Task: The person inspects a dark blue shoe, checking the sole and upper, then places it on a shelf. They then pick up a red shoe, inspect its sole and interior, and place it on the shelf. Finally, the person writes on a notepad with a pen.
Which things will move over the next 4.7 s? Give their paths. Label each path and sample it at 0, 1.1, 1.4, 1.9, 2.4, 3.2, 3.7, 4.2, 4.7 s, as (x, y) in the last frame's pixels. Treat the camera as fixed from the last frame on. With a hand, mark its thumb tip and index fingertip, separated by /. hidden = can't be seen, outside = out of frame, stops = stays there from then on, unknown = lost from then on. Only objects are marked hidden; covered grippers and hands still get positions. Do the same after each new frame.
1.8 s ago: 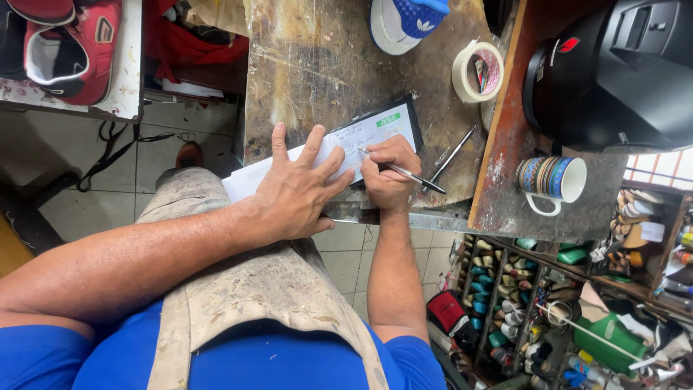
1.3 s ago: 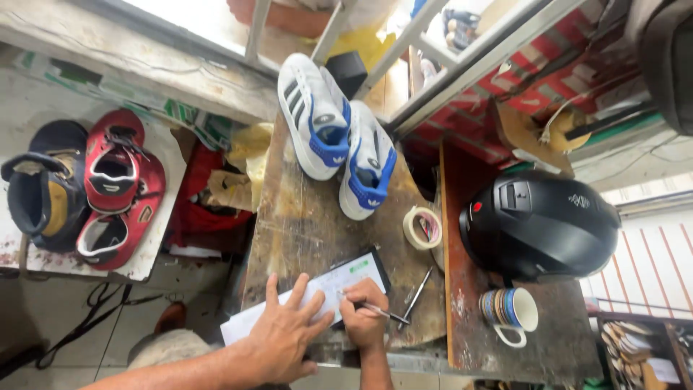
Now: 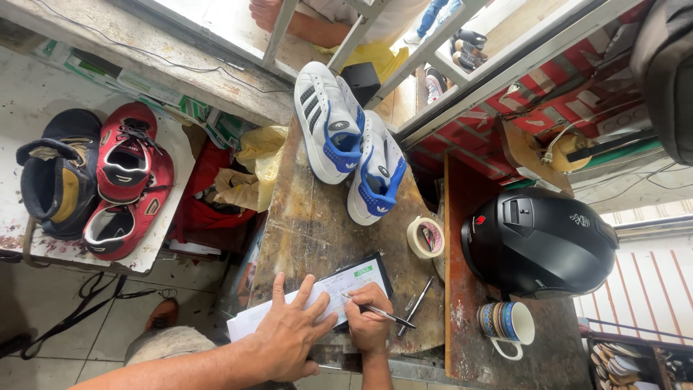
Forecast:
left hand: (320, 370)/(336, 313) (321, 373)/(337, 315) (331, 368)/(343, 302) (304, 285)/(304, 261) (294, 278)/(293, 269) (303, 249)/(296, 233) (324, 251)/(309, 210) (331, 258)/(315, 206) (322, 242)/(309, 205)
right hand: (350, 298)/(355, 305) (351, 300)/(355, 305) (350, 299)/(358, 304) (353, 303)/(359, 304) (358, 302)/(363, 308) (347, 303)/(356, 305) (355, 307)/(360, 310) (356, 305)/(359, 307) (366, 291)/(368, 290)

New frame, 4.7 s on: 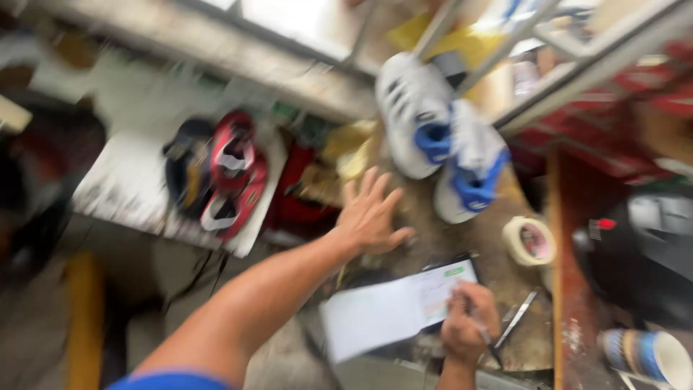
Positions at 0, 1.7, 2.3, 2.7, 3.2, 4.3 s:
black and silver ballpoint pen: (480, 328) (478, 310) (483, 311) (481, 309) stops
left hand: (414, 231)/(400, 193) (206, 137)/(191, 167) (200, 139)/(203, 155) (198, 140)/(201, 153) (197, 156)/(174, 179) unknown

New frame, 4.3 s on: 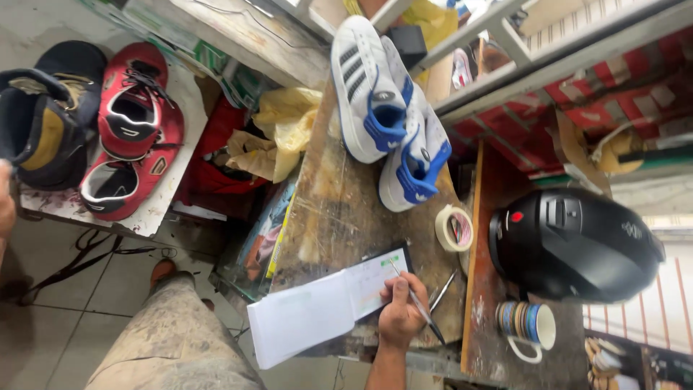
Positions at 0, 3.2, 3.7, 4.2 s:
right hand: (404, 282)/(402, 276) (415, 299)/(413, 295) (420, 305)/(416, 298) (408, 278)/(405, 274)

